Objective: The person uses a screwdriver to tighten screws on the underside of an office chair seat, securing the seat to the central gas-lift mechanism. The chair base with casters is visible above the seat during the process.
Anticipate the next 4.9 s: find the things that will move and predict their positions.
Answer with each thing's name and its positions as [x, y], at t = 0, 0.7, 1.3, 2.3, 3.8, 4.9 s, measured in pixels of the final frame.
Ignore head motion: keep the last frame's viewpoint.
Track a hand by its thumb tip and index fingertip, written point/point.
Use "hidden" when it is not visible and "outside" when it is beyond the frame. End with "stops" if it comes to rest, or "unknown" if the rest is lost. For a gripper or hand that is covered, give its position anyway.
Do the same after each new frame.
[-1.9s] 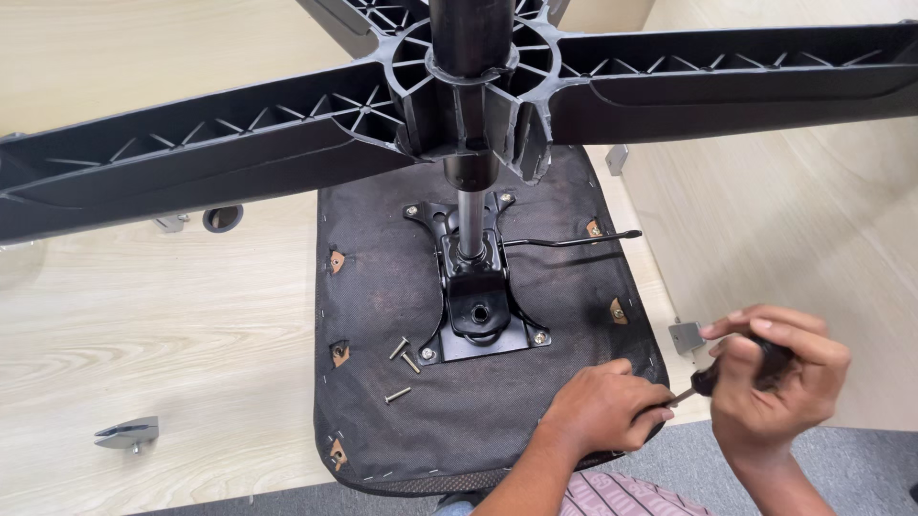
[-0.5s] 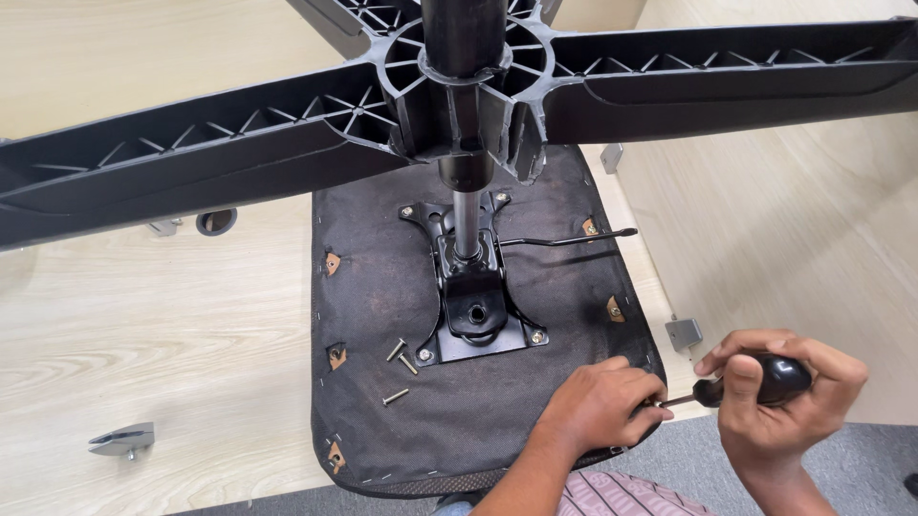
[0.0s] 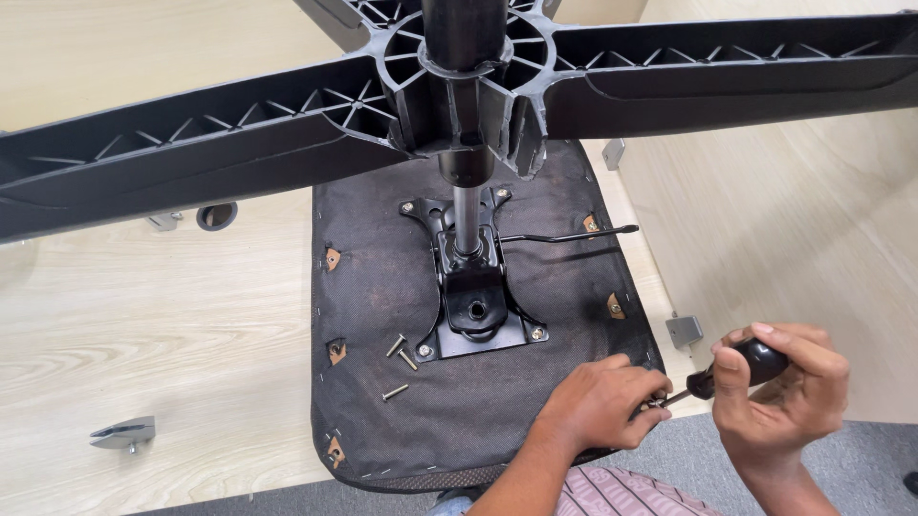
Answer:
black-handled screwdriver: [711, 380] [650, 372] [561, 427] [568, 373] [725, 317] [732, 346]
left hand: [664, 420]/[660, 395] [653, 416]/[653, 404] [634, 429]/[632, 390] [636, 406]/[637, 380] [668, 419]/[662, 391] [664, 413]/[658, 400]
right hand: [727, 339]/[773, 332] [707, 359]/[732, 333] [580, 372]/[583, 365] [560, 395]/[580, 368] [728, 291]/[746, 291] [718, 321]/[768, 321]

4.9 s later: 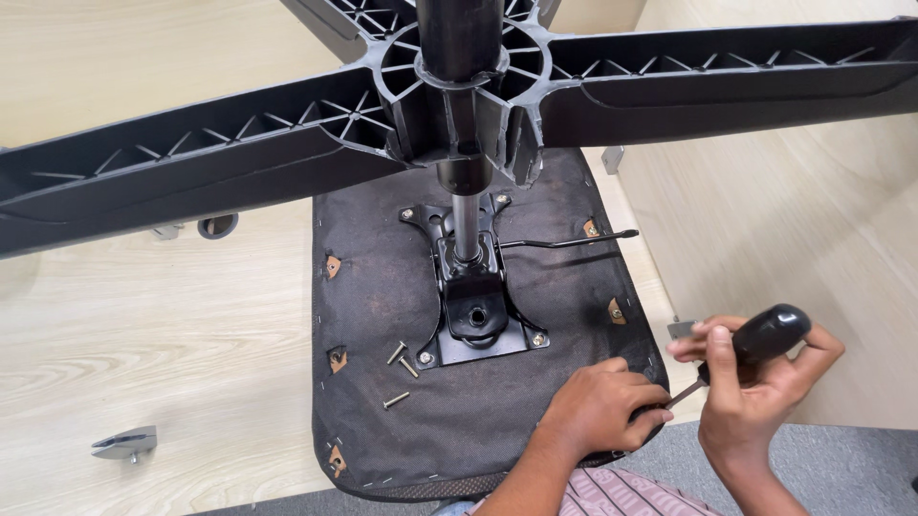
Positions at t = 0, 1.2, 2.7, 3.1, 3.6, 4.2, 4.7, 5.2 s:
black-handled screwdriver: [734, 354] [717, 385] [722, 385] [719, 368] [730, 390] [724, 394] [735, 403] [741, 406]
right hand: [720, 329]/[770, 328] [741, 350]/[775, 344] [748, 374]/[768, 347] [760, 345]/[766, 309] [737, 371]/[780, 358] [755, 385]/[766, 358] [746, 381]/[771, 368] [732, 384]/[794, 374]

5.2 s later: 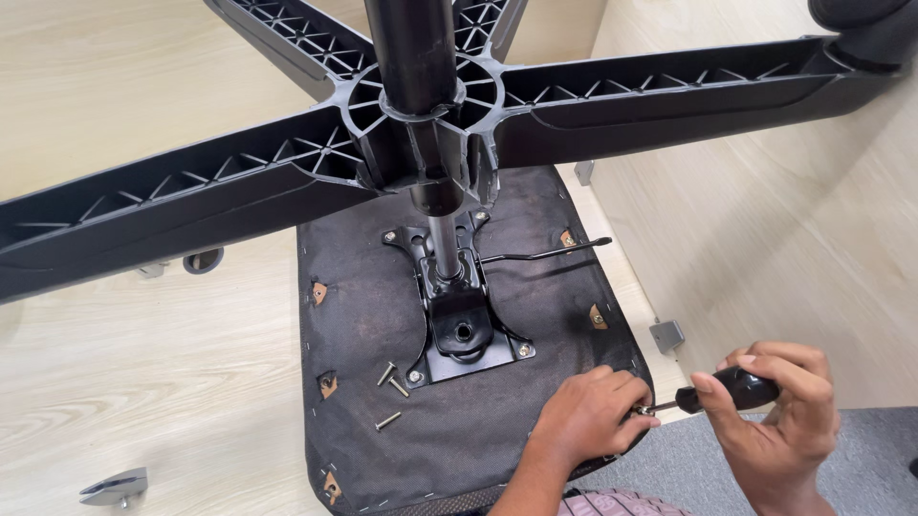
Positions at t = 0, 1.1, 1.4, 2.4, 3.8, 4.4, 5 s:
black-handled screwdriver: [711, 394] [698, 387] [699, 387] [694, 382] [696, 379] [696, 382] [700, 387]
right hand: [702, 373]/[756, 360] [724, 379]/[731, 356] [730, 382]/[734, 355] [697, 360]/[720, 338] [714, 362]/[729, 338] [728, 372]/[736, 346] [692, 362]/[727, 336]

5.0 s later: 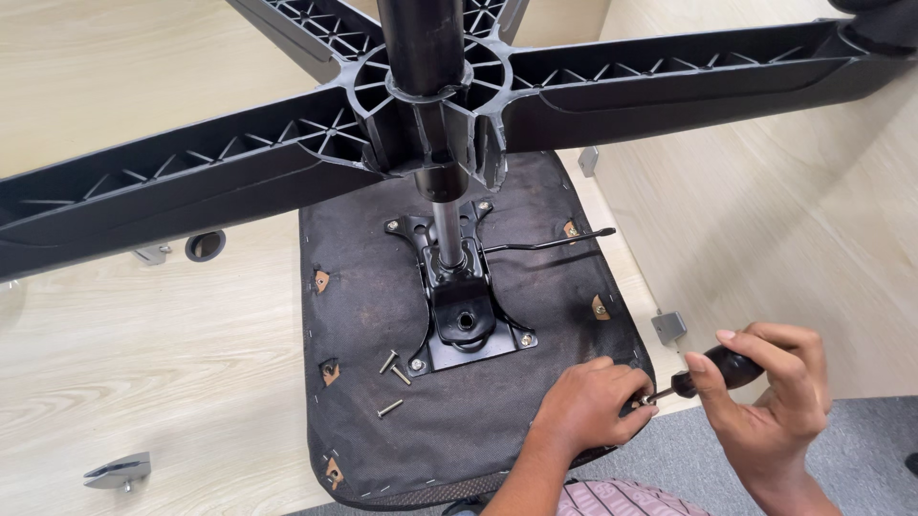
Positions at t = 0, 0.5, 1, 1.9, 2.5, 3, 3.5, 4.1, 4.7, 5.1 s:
right hand: [695, 352]/[732, 327] [726, 356]/[722, 329] [703, 352]/[733, 323] [736, 357]/[735, 329] [704, 349]/[731, 324] [744, 357]/[736, 326] [721, 348]/[742, 322] [746, 349]/[736, 317] [704, 341]/[729, 314] [704, 345]/[726, 315]

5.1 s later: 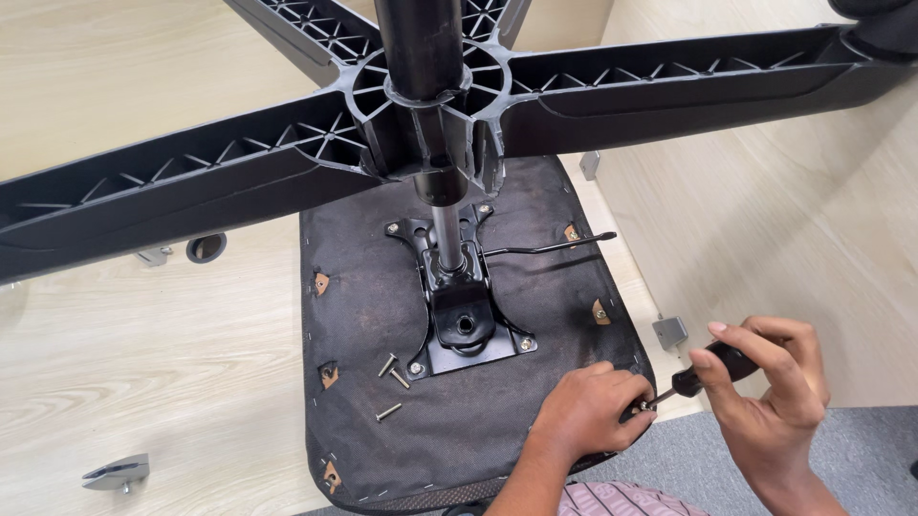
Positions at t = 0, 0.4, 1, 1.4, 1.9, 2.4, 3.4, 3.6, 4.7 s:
right hand: [703, 349]/[725, 319] [720, 350]/[729, 323] [732, 362]/[736, 336] [732, 361]/[729, 331] [743, 359]/[728, 327] [721, 354]/[732, 326] [701, 351]/[725, 327] [735, 359]/[730, 326] [734, 356]/[731, 326]

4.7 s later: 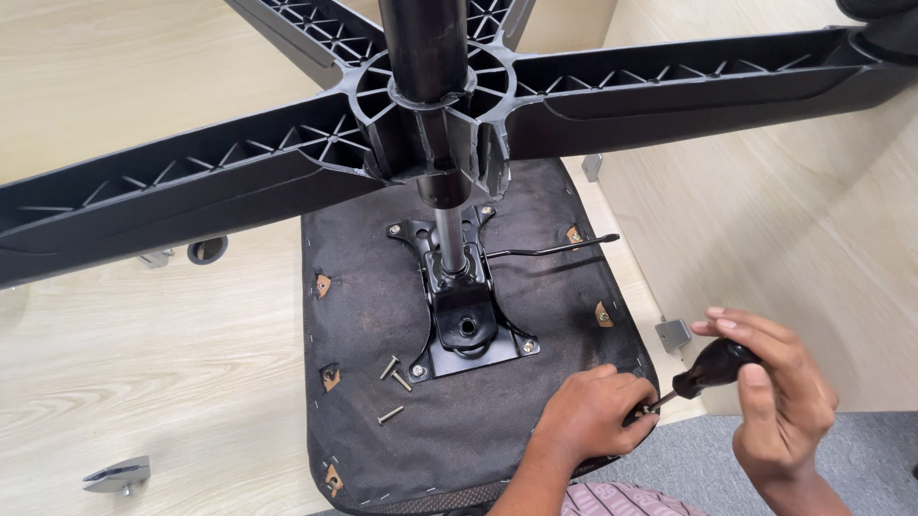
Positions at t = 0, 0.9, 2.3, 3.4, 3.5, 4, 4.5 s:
right hand: [736, 358]/[733, 328] [734, 350]/[731, 323] [717, 346]/[728, 319] [735, 348]/[731, 319] [716, 341]/[736, 319] [708, 343]/[725, 319] [724, 353]/[728, 324]

